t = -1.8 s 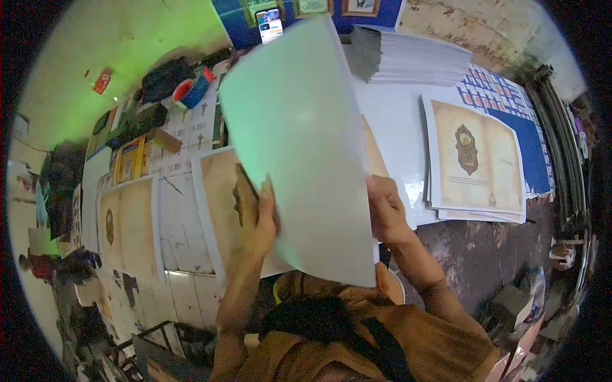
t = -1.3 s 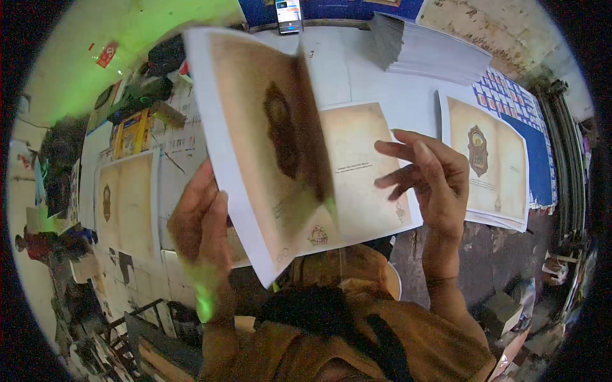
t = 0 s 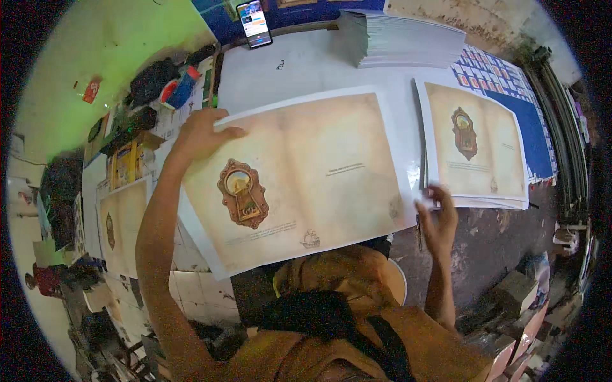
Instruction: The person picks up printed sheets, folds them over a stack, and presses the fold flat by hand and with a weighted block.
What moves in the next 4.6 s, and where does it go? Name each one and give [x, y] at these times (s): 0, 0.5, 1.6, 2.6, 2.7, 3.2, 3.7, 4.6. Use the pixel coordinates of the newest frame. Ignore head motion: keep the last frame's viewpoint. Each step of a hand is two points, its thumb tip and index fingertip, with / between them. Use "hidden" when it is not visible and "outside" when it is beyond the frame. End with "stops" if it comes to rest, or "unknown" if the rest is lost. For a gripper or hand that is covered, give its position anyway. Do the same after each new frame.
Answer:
bundle of printed sheets with keyhole illustration: [298, 178] [333, 143] [316, 107] [318, 162] [313, 158] [313, 165] [314, 168] [314, 172]
left hand: [243, 131]/[230, 128] [228, 138]/[207, 120] [217, 238]/[204, 223] [269, 261]/[272, 261] [267, 259]/[269, 259] [266, 273]/[253, 252] [263, 273]/[258, 253] [255, 251]/[254, 250]
right hand: [415, 202]/[428, 187] [467, 173]/[475, 167] outside [402, 240]/[395, 246] [399, 235]/[391, 238] [386, 257]/[396, 233] [387, 263]/[397, 239] [391, 234]/[388, 235]

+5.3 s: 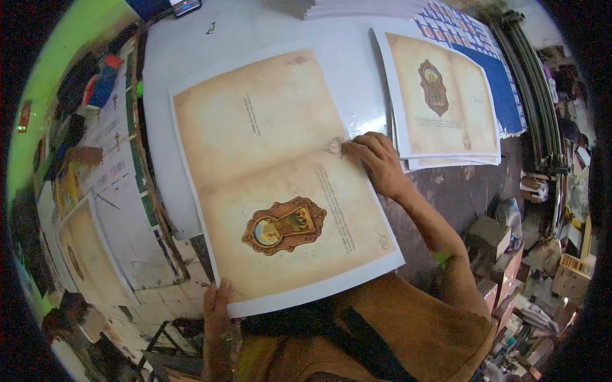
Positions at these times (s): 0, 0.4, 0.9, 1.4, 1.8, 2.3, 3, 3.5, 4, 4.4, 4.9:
bundle of printed sheets with keyhole illustration: [273, 172] [272, 170] [272, 170] [268, 171] [270, 171] [268, 170] [266, 176] [252, 107] [250, 106] [245, 107] [243, 107]
left hand: [227, 290]/[223, 278] [190, 256]/[169, 231] [203, 222]/[198, 190] [202, 209]/[194, 187] [203, 213]/[196, 187] [199, 213]/[194, 190] [192, 200]/[193, 186] [202, 167]/[178, 189] [203, 162]/[178, 188] [206, 160]/[186, 186] [161, 133]/[131, 125]
right hand: [359, 160]/[351, 141] [357, 158]/[348, 142] [362, 155]/[352, 140] [357, 154]/[348, 138] [359, 152]/[350, 138] [355, 151]/[347, 138] [352, 151]/[349, 135] [330, 124]/[351, 108] [286, 122]/[301, 38] [206, 137]/[215, 86] [213, 128]/[218, 91]

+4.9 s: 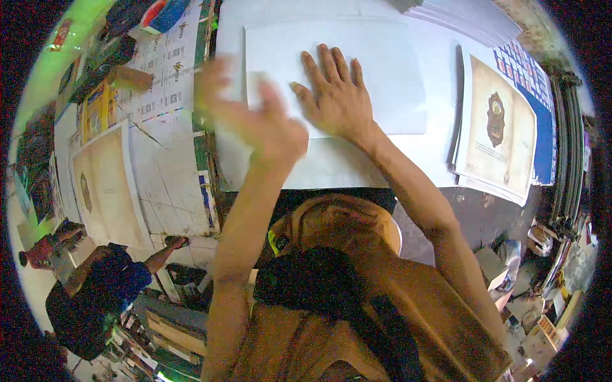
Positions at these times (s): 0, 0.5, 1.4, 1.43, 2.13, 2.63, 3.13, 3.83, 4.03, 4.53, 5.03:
left hand: [259, 75]/[221, 55] [298, 75]/[268, 51] [327, 69]/[310, 48] [326, 69]/[310, 48] [331, 135]/[339, 95] [343, 80]/[321, 52] [344, 87]/[325, 55] unknown
right hand: [297, 87]/[311, 52] [327, 70]/[328, 47] [360, 130]/[354, 91] [362, 131]/[354, 93] [361, 137]/[354, 97] [358, 98]/[363, 64] [358, 96]/[370, 61] [335, 256]/[301, 165] [336, 170]/[326, 70] [338, 138]/[343, 55] [345, 144]/[367, 53]

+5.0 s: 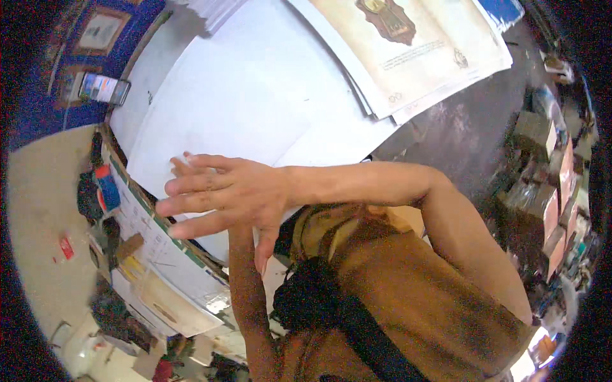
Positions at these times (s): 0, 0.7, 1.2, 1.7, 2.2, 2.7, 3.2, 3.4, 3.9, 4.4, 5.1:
bundle of printed sheets with keyhole illustration: [218, 134] [218, 134] [218, 134] [205, 130] [255, 170] [266, 151] [175, 104] [205, 125] [208, 134] [262, 157] [197, 120]
left hand: [231, 154]/[197, 147] [230, 153]/[195, 142] [219, 152]/[182, 151] [145, 180]/[150, 178] [167, 214]/[171, 203] [180, 97]/[168, 105] [99, 205]/[97, 195] [130, 234]/[121, 227] [154, 260]/[144, 256] [109, 235]/[116, 217] [139, 253]/[133, 243]
right hand: [238, 210]/[190, 141] [204, 180]/[190, 137] [244, 186]/[204, 114] [297, 152]/[290, 124] [343, 278]/[324, 219] [346, 210]/[362, 170] [434, 127]/[443, 35] [428, 77]/[418, 48] [413, 64]/[393, 48] outside outside

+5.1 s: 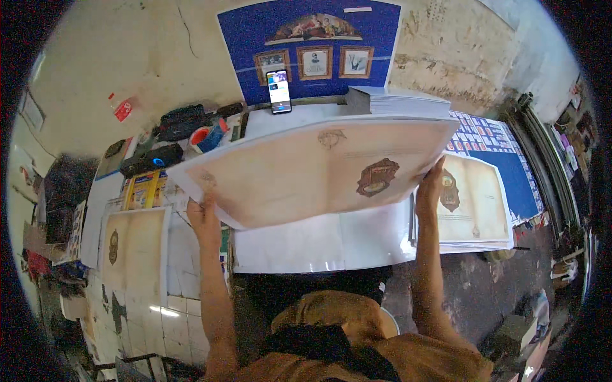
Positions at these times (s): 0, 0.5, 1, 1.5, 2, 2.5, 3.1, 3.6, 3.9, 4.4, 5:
bundle of printed sheets with keyhole illustration: [327, 172] [327, 170] [323, 212] [322, 216] [313, 219] [313, 221] [322, 246] [327, 247] [325, 243] [326, 245] [318, 204]
left hand: [212, 187]/[209, 179] [247, 269]/[246, 258] [291, 293]/[302, 292] [278, 310]/[270, 292] [269, 311]/[259, 289] [261, 298]/[254, 289] [257, 312]/[260, 317] [243, 292]/[234, 276] [261, 266]/[263, 238] [265, 252]/[263, 244] [275, 231]/[254, 239]
right hand: [438, 153]/[426, 151] [382, 51]/[394, 67] [287, 130]/[302, 113] [375, 304]/[389, 269] [382, 296]/[389, 276] [385, 278]/[382, 275] [402, 275]/[405, 258] [386, 242]/[380, 230] [386, 241]/[380, 229] [384, 232]/[383, 217] [341, 217]/[351, 174]

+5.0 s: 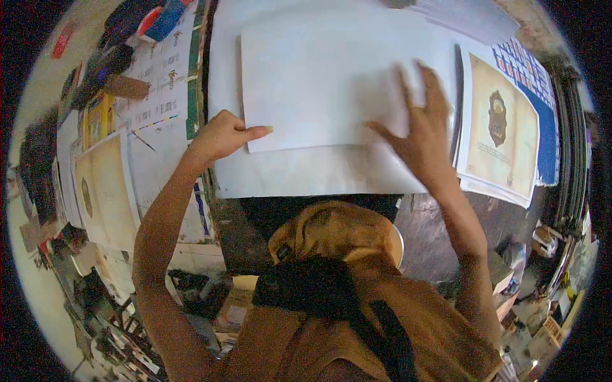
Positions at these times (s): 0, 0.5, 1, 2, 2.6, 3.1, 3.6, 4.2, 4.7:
left hand: [267, 132]/[238, 144] [259, 100]/[236, 95] [234, 104]/[225, 65] [314, 90]/[295, 60] [324, 141]/[323, 124] [323, 131]/[329, 113] [325, 136]/[329, 116] [327, 80]/[323, 50] [324, 83]/[319, 55]
right hand: [370, 118]/[396, 60] [297, 96]/[306, 60] [304, 88]/[305, 60] [336, 101]/[327, 46] [343, 133]/[333, 92] [366, 128]/[355, 105] [366, 130]/[355, 106] [360, 145]/[354, 108] [312, 107]/[327, 47]

